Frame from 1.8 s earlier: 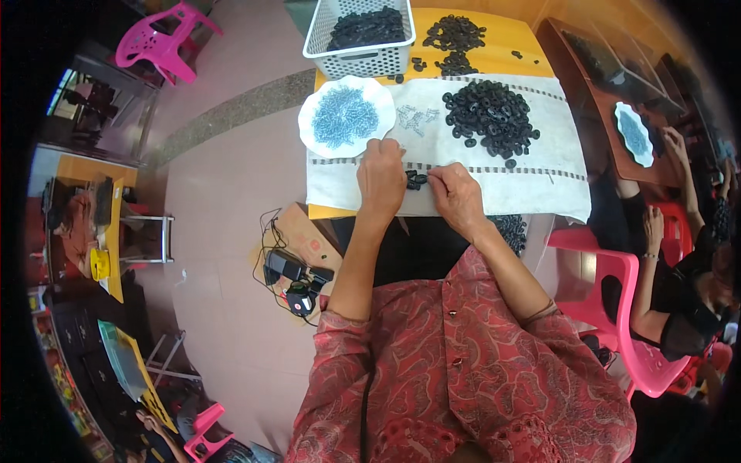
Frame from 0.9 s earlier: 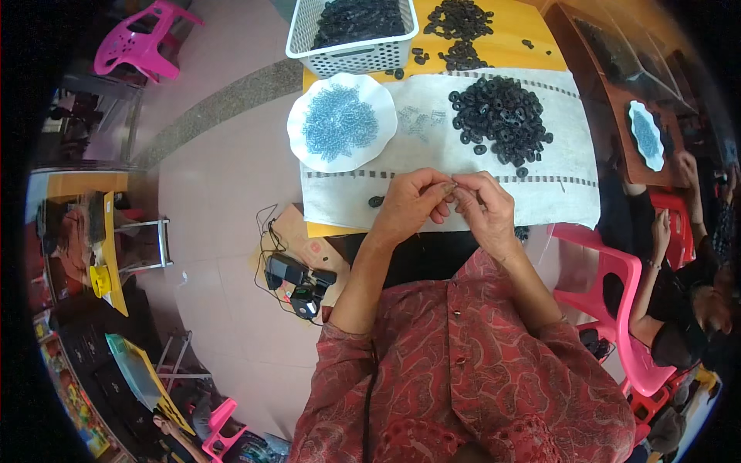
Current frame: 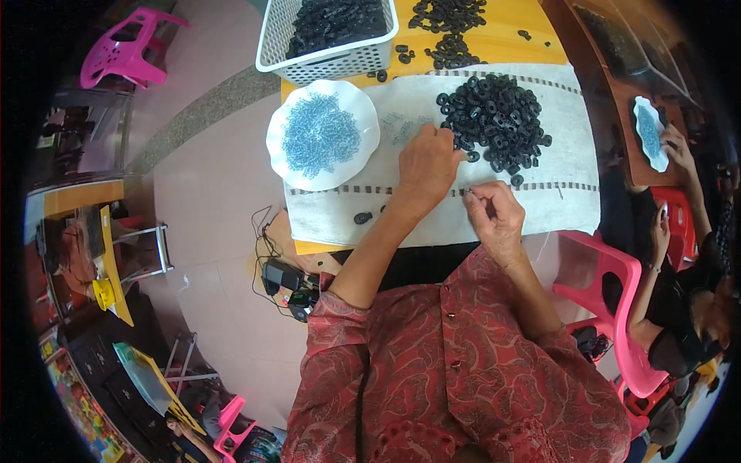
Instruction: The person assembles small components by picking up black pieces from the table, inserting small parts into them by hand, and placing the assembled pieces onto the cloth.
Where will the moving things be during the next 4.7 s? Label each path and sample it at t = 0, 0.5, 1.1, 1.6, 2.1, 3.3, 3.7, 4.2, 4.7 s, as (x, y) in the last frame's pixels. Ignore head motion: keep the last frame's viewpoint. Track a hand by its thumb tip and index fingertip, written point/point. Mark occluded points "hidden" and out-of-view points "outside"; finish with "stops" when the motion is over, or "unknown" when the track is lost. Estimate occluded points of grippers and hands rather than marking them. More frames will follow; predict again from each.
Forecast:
black plastic cord-lock shell: hidden (457, 158) (448, 174) (450, 181) (451, 185) (451, 195) (450, 199) stops
left hand: (458, 155)/(449, 143) (458, 169)/(454, 155) (440, 177)/(452, 162) (436, 181)/(446, 174) (435, 182)/(445, 176) (441, 189)/(449, 186) (439, 195)/(447, 189) unknown
right hand: (472, 196)/(477, 194) (472, 196)/(476, 192) (476, 194)/(479, 187) (467, 192)/(470, 184) (461, 195)/(464, 187) (460, 197)/(459, 197) (486, 157)/(476, 128) (486, 186)/(478, 176) (504, 163)/(502, 148)

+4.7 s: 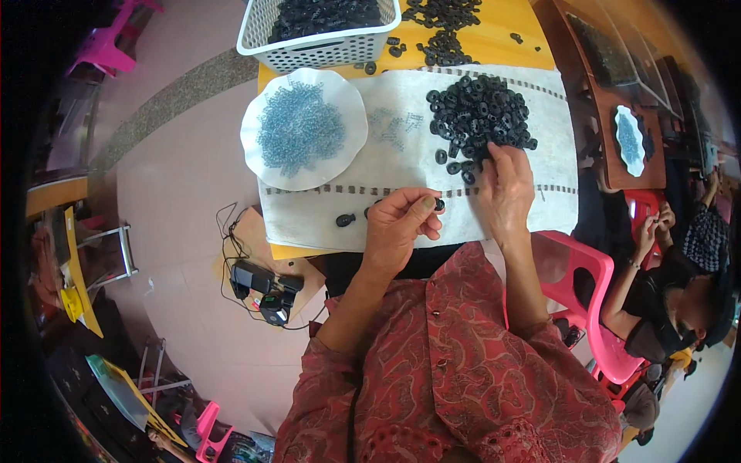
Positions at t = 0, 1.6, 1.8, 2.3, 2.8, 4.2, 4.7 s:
black plastic cord-lock shell: (439, 205) (435, 204) (432, 204) (423, 196) (428, 195) (434, 200) (433, 199)
small black plastic plunger: hidden hidden hidden (457, 180) (441, 195) stops
left hand: (427, 200)/(435, 194) (422, 200)/(430, 193) (419, 198)/(428, 192) (407, 193)/(421, 187) (412, 194)/(426, 182) (424, 200)/(432, 190) (425, 201)/(430, 191)
right hand: (491, 166)/(490, 151) (482, 164)/(483, 158) (475, 159)/(479, 154) (459, 184)/(464, 175) (448, 201)/(443, 189) (448, 204)/(444, 199) (447, 204)/(444, 200)

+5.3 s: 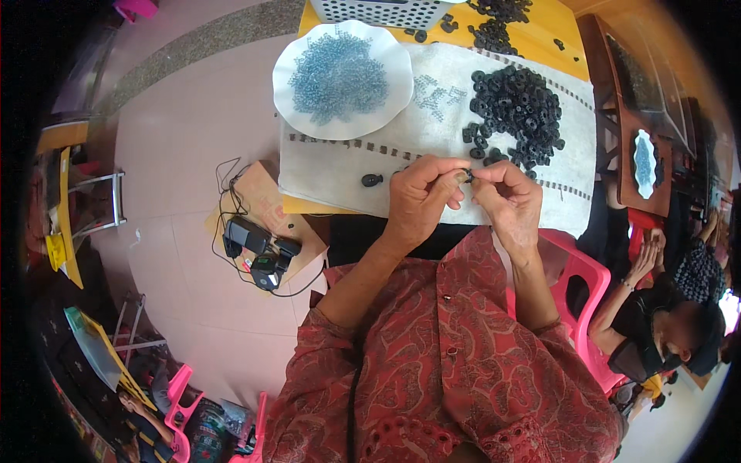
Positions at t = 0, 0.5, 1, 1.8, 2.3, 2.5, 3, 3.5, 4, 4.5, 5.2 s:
black plastic cord-lock shell: (467, 175) (464, 173) (465, 175) (467, 178) (466, 184) (466, 182) (454, 173) (376, 180) hidden hidden hidden
bunch of black cord locks: hidden hidden hidden hidden hidden hidden hidden (412, 178) (409, 173) (414, 173) (427, 171)
left hand: (459, 175)/(466, 166) (455, 173)/(461, 163) (453, 173)/(462, 165) (458, 174)/(467, 169) (458, 180)/(467, 175) (458, 177)/(467, 172) (438, 161)/(450, 160) (370, 163)/(371, 158) (377, 175)/(374, 173) (391, 191)/(383, 176) (388, 179)/(372, 173)
right hand: (477, 181)/(476, 179) (477, 179)/(475, 176) (477, 180)/(471, 174) (476, 182)/(476, 178) (470, 186)/(474, 187) (470, 181)/(472, 183) (478, 175)/(470, 178) (415, 198)/(421, 161) (408, 190)/(411, 162) (415, 186)/(419, 167) (420, 183)/(423, 170)

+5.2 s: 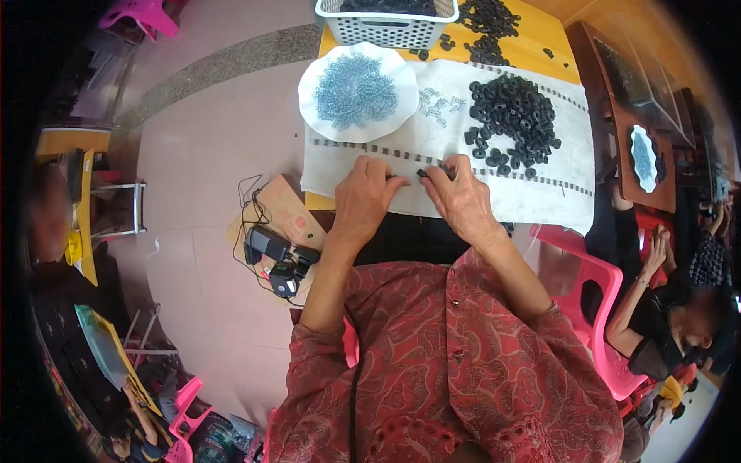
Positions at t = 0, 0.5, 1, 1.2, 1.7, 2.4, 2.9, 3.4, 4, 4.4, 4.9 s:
small metal spring: hidden hidden hidden hidden hidden hidden hidden hidden hidden (457, 133) (457, 162)
bunch of black cord locks: (435, 174) (437, 166) (421, 183) (422, 177) (348, 15) hidden hidden hidden hidden hidden hidden
left hand: (401, 181)/(386, 175) (400, 166)/(415, 178) (405, 155)/(422, 161) (412, 154)/(432, 158) outside (438, 130)/(436, 129) (443, 154)/(443, 142) outside (413, 88)/(409, 77) (441, 142)/(443, 134) (451, 158)/(452, 159)
right hand: (429, 185)/(431, 172) (440, 171)/(444, 166) (434, 179)/(432, 168) (437, 177)/(432, 164) (459, 191)/(462, 182) (479, 174)/(478, 168) (481, 171)/(481, 164) (482, 140)/(482, 132) (468, 114)/(470, 109) (465, 141)/(465, 136) (463, 167)/(463, 162)

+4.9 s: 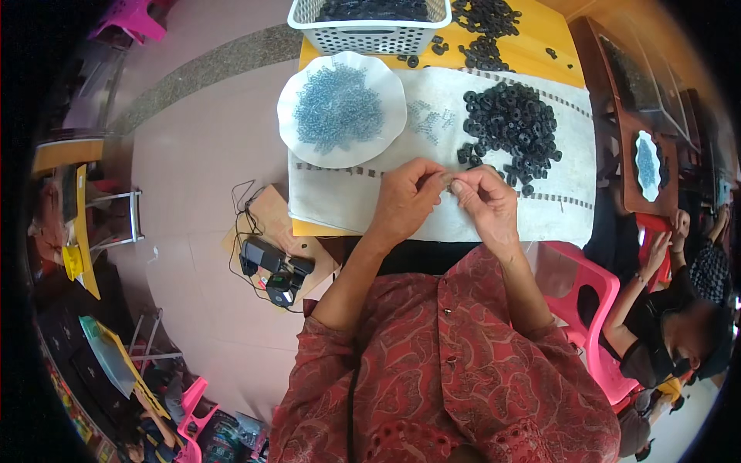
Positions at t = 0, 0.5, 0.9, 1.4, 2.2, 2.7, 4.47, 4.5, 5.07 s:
black plastic cord-lock shell: (462, 155) (462, 155) (460, 155) (455, 176) (451, 189) (452, 189) (449, 191) stops
small metal spring: (449, 181) (467, 189) (474, 184) (474, 183) (459, 189) hidden hidden hidden hidden
left hand: (443, 177)/(444, 177) (462, 166)/(458, 152) (459, 169)/(455, 152) (453, 187)/(457, 167) (446, 195)/(452, 182) (442, 192)/(451, 182) outside outside outside
right hand: (455, 186)/(455, 181) (473, 195)/(473, 189) (479, 191)/(480, 185) (479, 190)/(480, 180) (470, 195)/(468, 187) (468, 198)/(461, 185) (457, 198)/(458, 190) stops

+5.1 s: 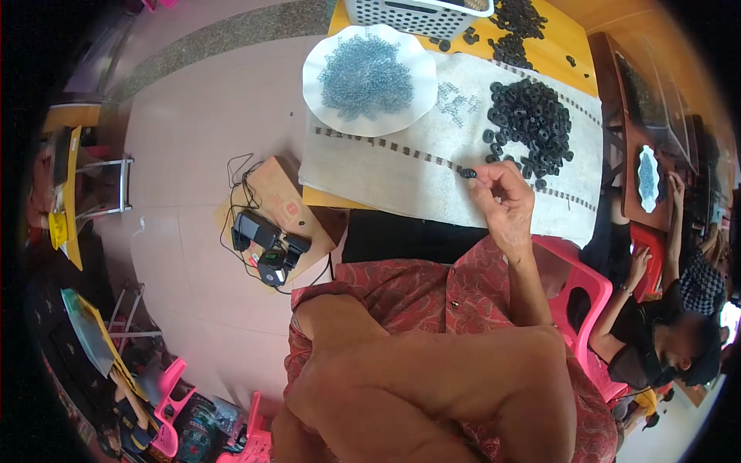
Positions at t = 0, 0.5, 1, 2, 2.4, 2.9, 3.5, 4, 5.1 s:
black plastic cord-lock shell: (468, 174) (472, 169) (467, 165) (450, 158) (450, 158) (449, 157) (447, 157) (461, 166) (469, 170)
left hand: outside (412, 279)/(396, 286) (456, 168)/(462, 155) (440, 155)/(453, 147) (441, 157)/(453, 149) (439, 156)/(451, 148) (438, 156)/(449, 148) (450, 163)/(464, 156) (458, 168)/(473, 162)
right hand: (473, 184)/(475, 176) (478, 179)/(478, 171) (474, 174)/(474, 164) (515, 172)/(517, 170) (518, 155)/(517, 138) (530, 166)/(528, 157) (528, 150)/(529, 144) stops

